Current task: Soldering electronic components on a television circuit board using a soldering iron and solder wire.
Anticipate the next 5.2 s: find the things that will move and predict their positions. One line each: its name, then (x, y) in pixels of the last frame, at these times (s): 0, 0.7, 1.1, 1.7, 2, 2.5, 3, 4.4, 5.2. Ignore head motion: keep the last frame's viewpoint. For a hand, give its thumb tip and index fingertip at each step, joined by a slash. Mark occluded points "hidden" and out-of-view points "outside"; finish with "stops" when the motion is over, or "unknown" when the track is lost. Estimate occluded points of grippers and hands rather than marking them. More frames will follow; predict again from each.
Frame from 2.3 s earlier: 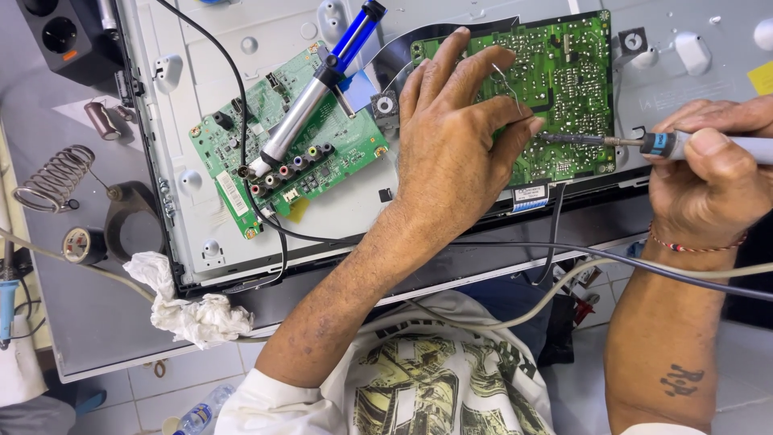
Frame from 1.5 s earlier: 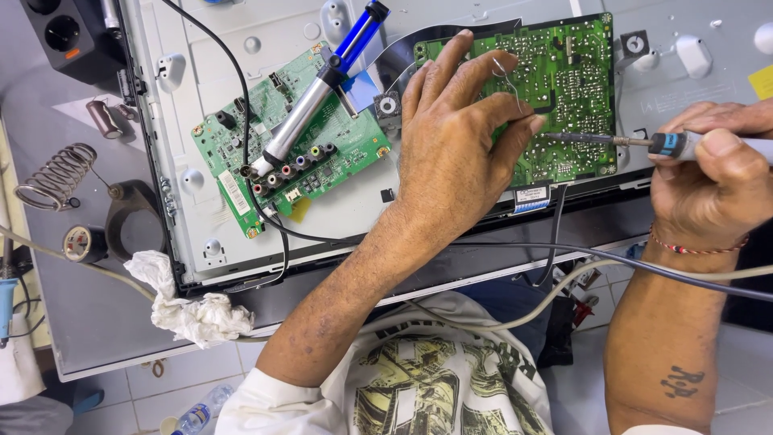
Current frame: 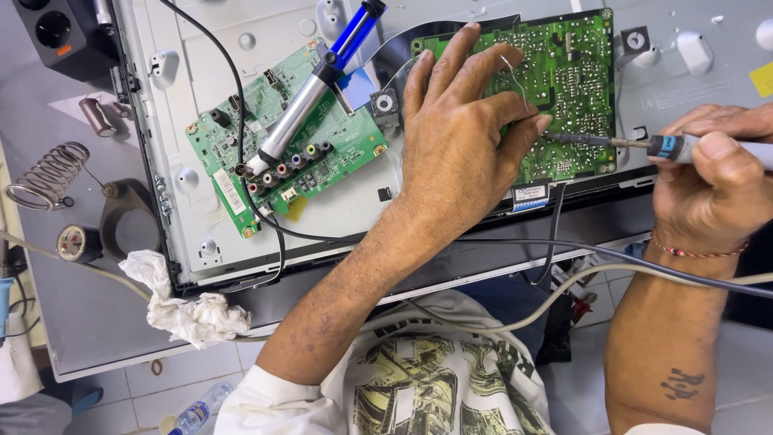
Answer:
soldering iron with grey handle: (667, 147) (667, 147) (678, 144) (687, 142) (698, 141) (702, 139) (691, 142) (662, 156) (658, 155)
thin silver solder wire: (512, 74) (512, 71) (510, 68) (448, 51) (436, 50) (417, 72) (459, 78) (481, 126) (486, 129)
left hand: (546, 121)/(535, 120) (545, 121)/(534, 119) (547, 116)/(536, 115) (521, 85)/(522, 77) (505, 85)/(513, 73) (501, 81)/(494, 65) (517, 110)/(517, 94) (528, 153)/(519, 143) (528, 151)/(517, 143)
right hand: (702, 148)/(695, 139) (702, 146)/(704, 139) (718, 145)/(708, 138) (722, 146)/(711, 134) (734, 140)/(722, 132) (739, 138)/(727, 130) (727, 142)/(715, 132) (697, 154)/(690, 141) (694, 153)/(685, 140)

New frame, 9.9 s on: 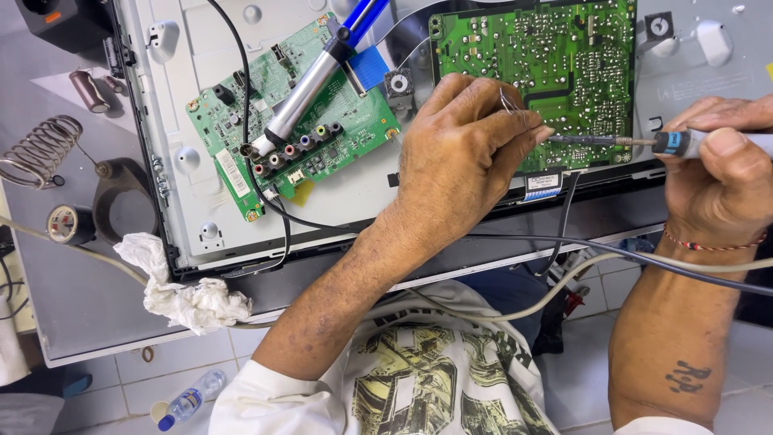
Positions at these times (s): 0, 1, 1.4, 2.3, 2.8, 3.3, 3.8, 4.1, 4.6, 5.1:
thin silver solder wire: (508, 104) (508, 102) (509, 100) (505, 84) (525, 82) stops

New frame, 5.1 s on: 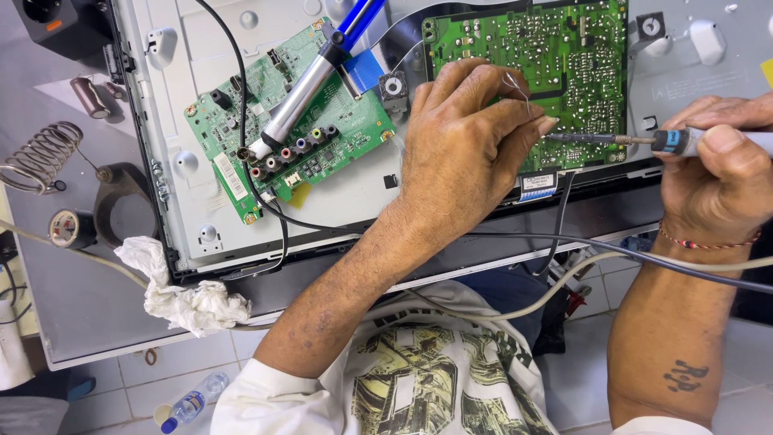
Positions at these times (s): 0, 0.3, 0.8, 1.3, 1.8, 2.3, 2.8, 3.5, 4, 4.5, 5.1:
soldering iron with grey handle: (672, 141) (682, 141) (686, 138) (698, 143) (693, 147) (690, 147) (689, 148) (700, 150) (699, 150) (693, 151) (691, 151)
thin silver solder wire: (516, 86) (513, 84) (524, 74) (538, 84) (547, 89) (546, 90) (546, 88) (538, 86) (542, 90) (548, 96) (549, 96)
left hand: (552, 123)/(537, 116) (550, 120)/(538, 107) (565, 110)/(548, 103) (572, 128)/(564, 120) (577, 128)/(567, 126) (576, 128)/(565, 127) (578, 128)/(565, 125) (573, 123)/(565, 118) (574, 128)/(566, 123) (579, 134)/(565, 130) (579, 134)/(562, 131)
right hand: (709, 139)/(699, 126) (718, 142)/(708, 128) (723, 142)/(713, 128) (732, 143)/(729, 131) (730, 147)/(720, 134) (728, 145)/(718, 135) (729, 146)/(719, 135) (736, 148)/(728, 136) (736, 148)/(728, 137) (732, 150)/(726, 138) (730, 151)/(723, 139)

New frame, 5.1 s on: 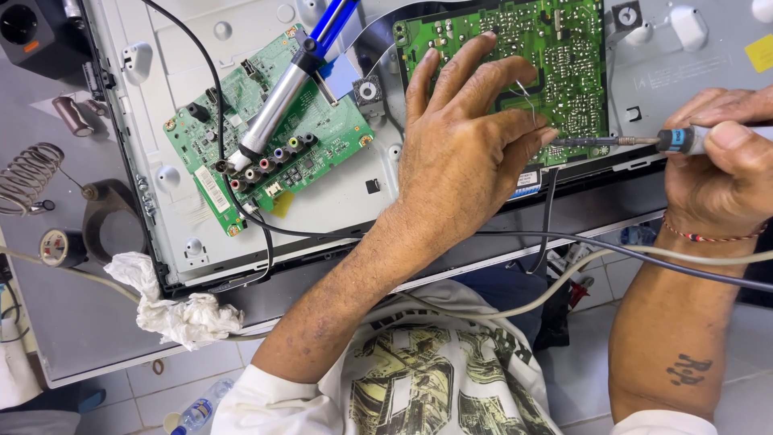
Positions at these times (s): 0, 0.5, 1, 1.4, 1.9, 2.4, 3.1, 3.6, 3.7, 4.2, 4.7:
soldering iron with grey handle: (678, 140) (684, 140) (702, 134) (708, 133) (691, 134) (689, 134) (686, 134) (691, 136) (697, 135) (690, 129) (692, 130)
thin silver solder wire: (524, 93) (517, 89) (489, 72) (530, 65) (536, 78) (539, 82) (541, 83) (538, 79) stops
left hand: (556, 131)/(540, 128) (553, 129)/(544, 124) (548, 111)/(540, 98) (565, 118)/(557, 108) (566, 119)/(559, 114) (567, 121)/(558, 117) (569, 123)/(558, 117) (564, 119)/(557, 111) (562, 118)/(555, 113) stops
right hand: (717, 138)/(709, 127) (722, 137)/(713, 128) (738, 130)/(724, 122) (748, 132)/(739, 123) (729, 131)/(721, 122) (725, 130)/(719, 121) (725, 130)/(719, 121) (727, 132)/(719, 121) (734, 132)/(730, 118) (726, 126)/(715, 118) (730, 129)/(716, 118)

